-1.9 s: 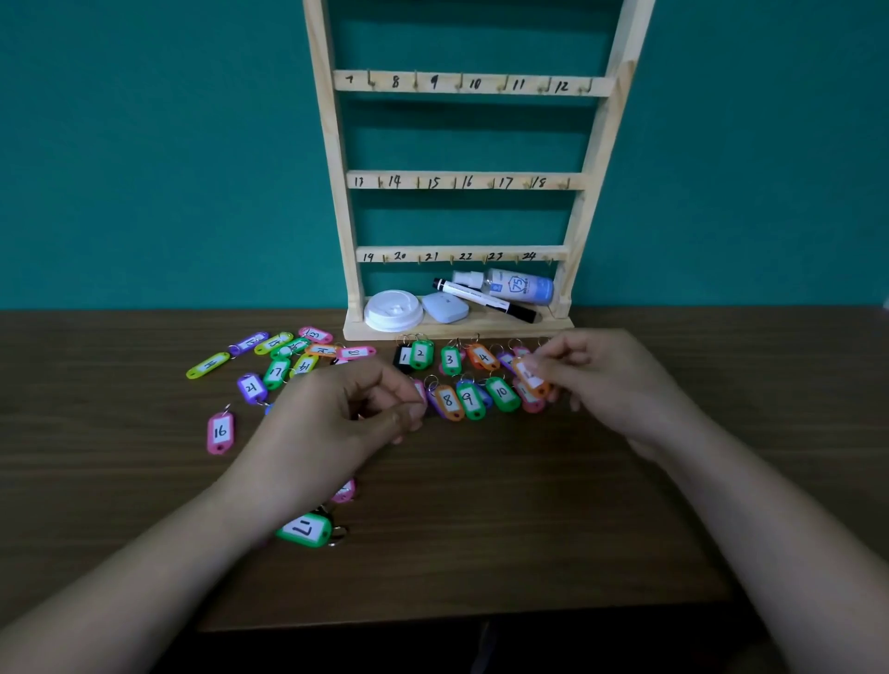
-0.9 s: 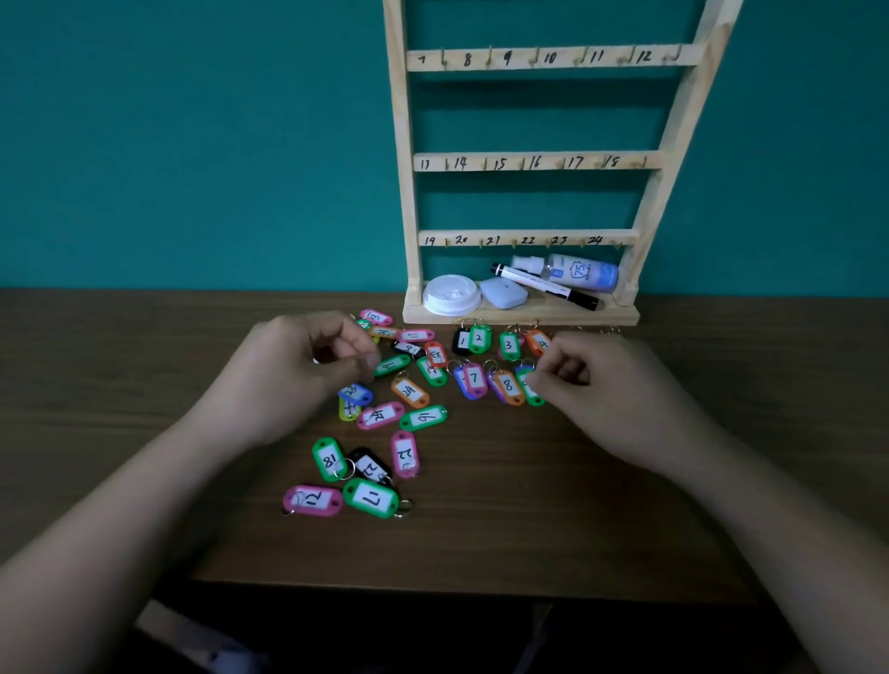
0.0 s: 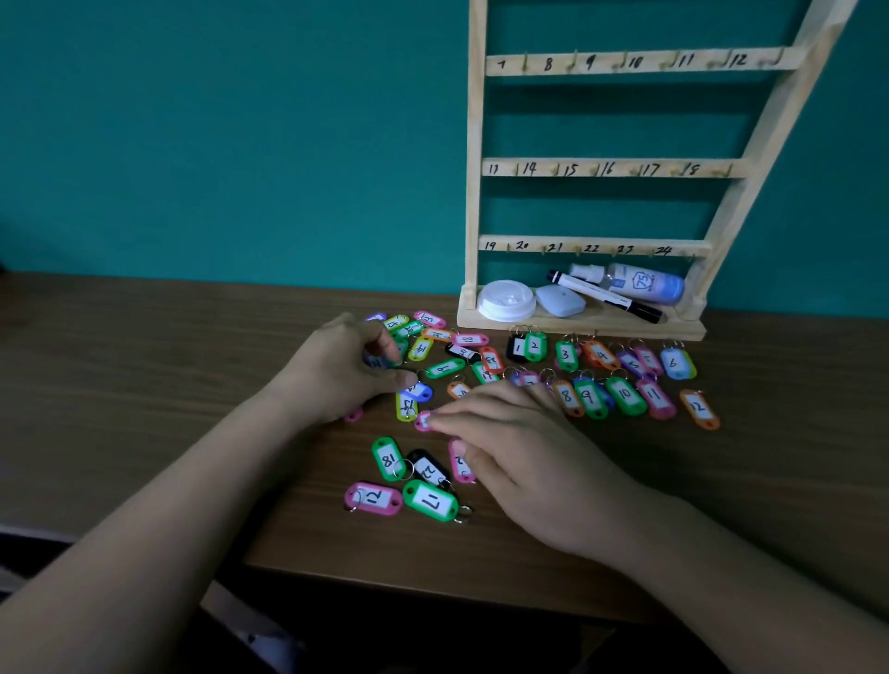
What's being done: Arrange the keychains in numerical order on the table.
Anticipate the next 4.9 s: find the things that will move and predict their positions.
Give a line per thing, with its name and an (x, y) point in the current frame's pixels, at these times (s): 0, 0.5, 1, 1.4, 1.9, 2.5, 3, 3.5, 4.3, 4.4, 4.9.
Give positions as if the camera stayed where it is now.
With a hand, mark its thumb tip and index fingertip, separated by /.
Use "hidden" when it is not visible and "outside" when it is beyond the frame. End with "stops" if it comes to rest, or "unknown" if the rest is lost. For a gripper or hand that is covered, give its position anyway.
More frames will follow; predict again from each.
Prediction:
left hand: (415, 380)/(393, 363) (412, 365)/(390, 346) (375, 348)/(360, 322) (338, 338)/(345, 304) (415, 336)/(415, 310) (430, 355)/(439, 329) (431, 361)/(449, 333) (444, 368)/(463, 350) (366, 315)/(372, 307) (365, 315)/(370, 305) (431, 323)/(415, 323)
right hand: (466, 436)/(427, 414) (479, 420)/(442, 410) (512, 375)/(479, 363) (512, 366)/(480, 352) (394, 489)/(403, 367) (383, 492)/(386, 400) (432, 413)/(456, 356) (444, 402)/(450, 376) (475, 383)/(470, 378) (474, 385)/(471, 378) (469, 390)/(463, 382)

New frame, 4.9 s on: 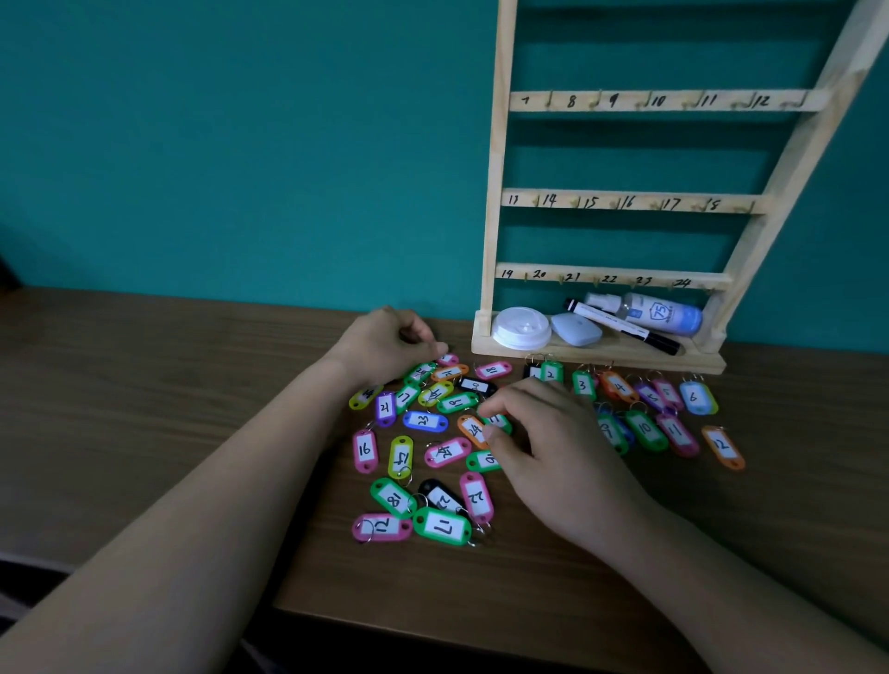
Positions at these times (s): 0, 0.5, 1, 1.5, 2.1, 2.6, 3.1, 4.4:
pink key tag 13: (447, 359) (447, 357) (453, 343) (500, 410) (500, 412) (509, 406) (547, 411) (594, 459)
purple key tag 13: hidden hidden hidden hidden hidden (373, 355) (503, 414) (551, 439)
left hand: (446, 349)/(429, 349) (433, 355)/(423, 355) (441, 338)/(421, 337) (471, 390)/(470, 376) (388, 356)/(391, 349) (394, 327)/(379, 331) (501, 395)/(489, 380) (540, 419)/(537, 410)
right hand: (487, 422)/(480, 414) (483, 426)/(478, 418) (491, 406)/(491, 378) (499, 409)/(504, 420) (500, 410)/(501, 403) (506, 405)/(507, 398) (524, 419)/(525, 409) (553, 440)/(554, 421)

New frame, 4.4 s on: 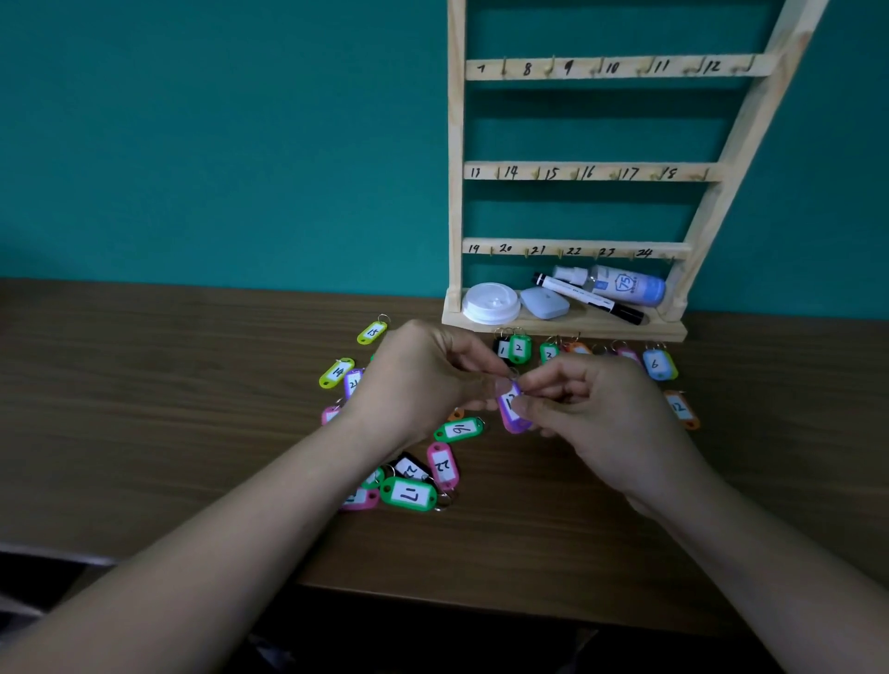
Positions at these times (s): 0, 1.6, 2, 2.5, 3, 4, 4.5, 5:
purple key tag 13: (511, 406) hidden hidden hidden (521, 439) stops
pink key tag 12: (360, 497) (392, 475) (474, 441) (534, 445) (656, 384) (670, 400) (678, 408) (678, 408)
left hand: (503, 388)/(500, 380) (377, 478)/(379, 471) (459, 436)/(451, 422) (521, 403)/(508, 391) (537, 395)/(544, 400) (452, 351)/(460, 360) (340, 359)/(336, 353) (344, 368)/(340, 366)
right hand: (516, 408)/(516, 389) (460, 432)/(470, 439) (480, 442)/(480, 441) (530, 420)/(526, 410) (647, 365)/(646, 358) (616, 355)/(616, 358) (494, 373)/(493, 379) (458, 386)/(457, 391)

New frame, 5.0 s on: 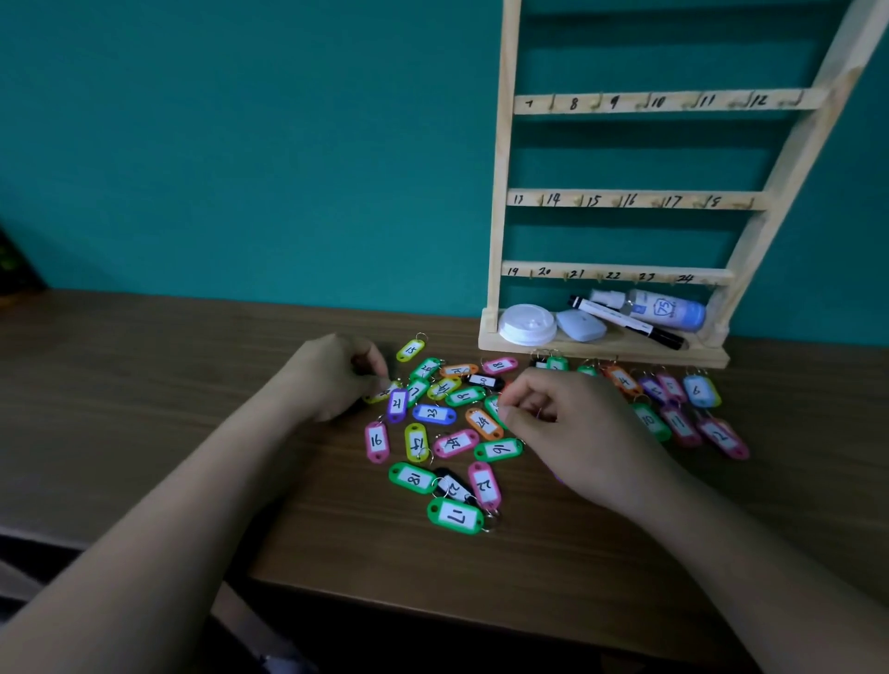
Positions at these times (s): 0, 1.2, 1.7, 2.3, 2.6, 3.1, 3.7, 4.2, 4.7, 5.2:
yellow key tag 14: (381, 392) (390, 384) (482, 371) (541, 370) (539, 373) (533, 377) (540, 375) (551, 384) (546, 400) (556, 408)
yellow key tag 14: (444, 388) (444, 388) (447, 386) (451, 385) (452, 384) (450, 383) (513, 394) (523, 415) (535, 418) (551, 420)
left hand: (384, 384)/(380, 382) (393, 385)/(379, 379) (474, 373)/(466, 370) (451, 366)/(450, 361) (449, 390)/(439, 377) (438, 388)/(432, 378) (488, 388)/(492, 387) (508, 402)/(505, 376) (530, 394)/(509, 366) (537, 401)/(519, 378)
right hand: (500, 406)/(500, 411) (520, 399)/(514, 406) (501, 391)/(506, 419) (542, 367)/(545, 382) (539, 376)/(544, 378) (537, 378)/(533, 375) (545, 377)/(544, 369) (557, 385)/(551, 378) (544, 413)/(539, 409) (558, 412)/(544, 418)

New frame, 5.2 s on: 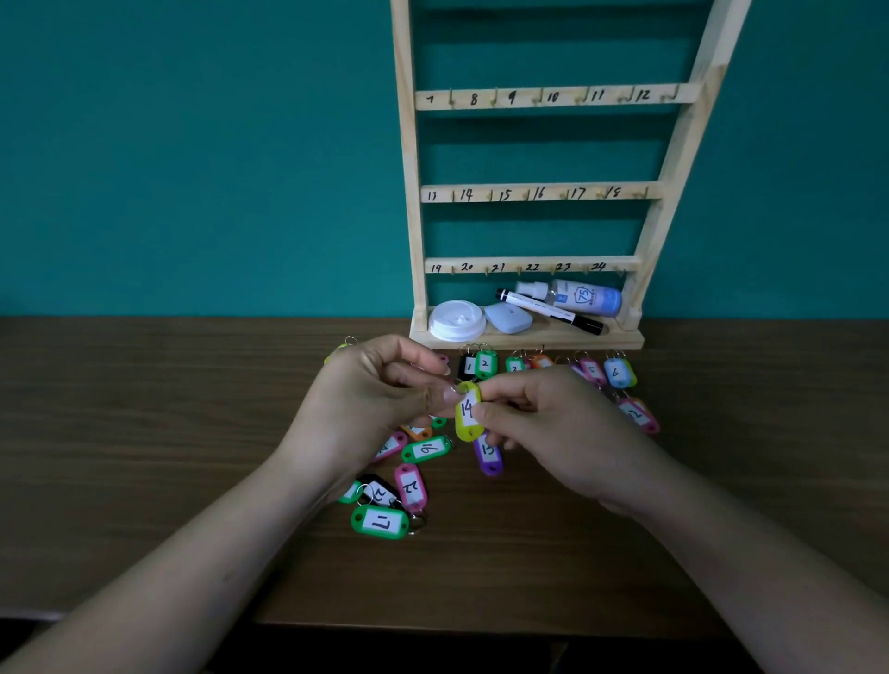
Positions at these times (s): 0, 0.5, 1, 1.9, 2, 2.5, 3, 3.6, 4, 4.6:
yellow key tag 14: (471, 403) (493, 417) (526, 445) (516, 453) stops
yellow key tag 14: (468, 416) (492, 424) (526, 445) (516, 453) stops
yellow key tag 15: (339, 354) (339, 354) (343, 353) (350, 352) (353, 352) (360, 346) (406, 363) (409, 380) (420, 392) (437, 379)
yellow key tag 15: (343, 452) (343, 452) (343, 452) (343, 452) (343, 452) (343, 452) (343, 452) (345, 452) (344, 446) (437, 411)
left hand: (454, 398)/(438, 375) (478, 408)/(456, 388) (428, 380)/(414, 372) (359, 350)/(336, 355) (360, 353)/(337, 356) (360, 353)/(341, 350) (374, 383)/(382, 375) (337, 453)/(361, 429) (342, 445)/(344, 429) (429, 395)/(420, 383)
right hand: (478, 406)/(466, 413) (493, 415)/(498, 401) (528, 437)/(530, 425) (485, 405)/(487, 414) (461, 412)/(464, 423) (384, 401)/(387, 413) (415, 352)/(413, 364) (415, 368)/(418, 368) (426, 379)/(426, 386) (444, 391)/(448, 388)

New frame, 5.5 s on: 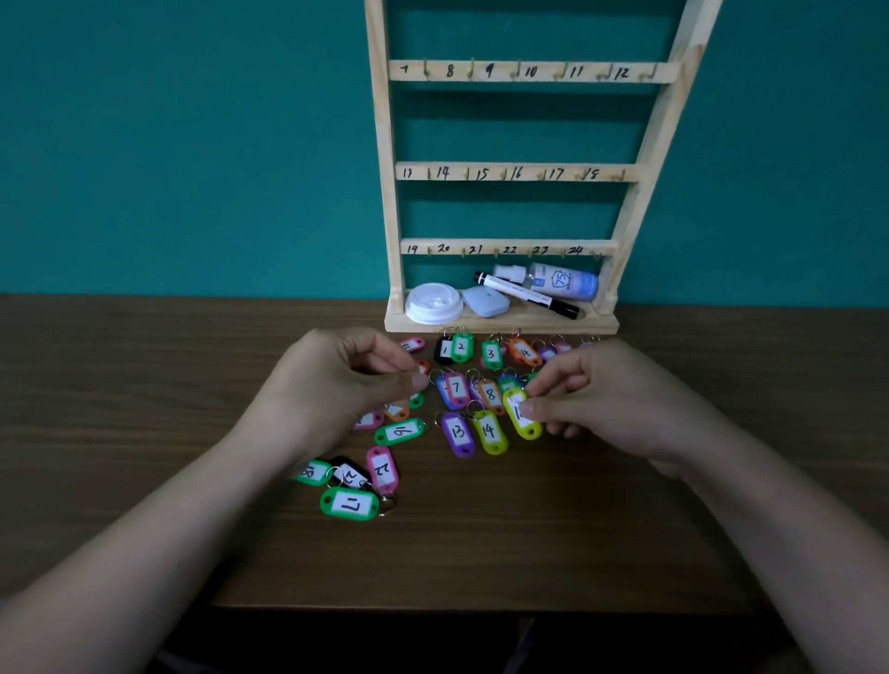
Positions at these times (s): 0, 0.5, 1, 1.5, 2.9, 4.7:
yellow key tag 15: (521, 413) (530, 431) (527, 437) hidden hidden hidden
yellow key tag 15: (521, 413) (530, 431) (527, 437) hidden hidden hidden
left hand: (428, 381)/(414, 373) (387, 350)/(371, 354) (315, 352)/(313, 347) (358, 392)/(363, 374) (321, 451)/(333, 429) (280, 417)/(277, 409)
right hand: (525, 412)/(526, 400) (531, 423)/(538, 419) (504, 399)/(513, 406) (430, 395)/(440, 407) (392, 430)/(388, 406) (395, 427)/(398, 421)

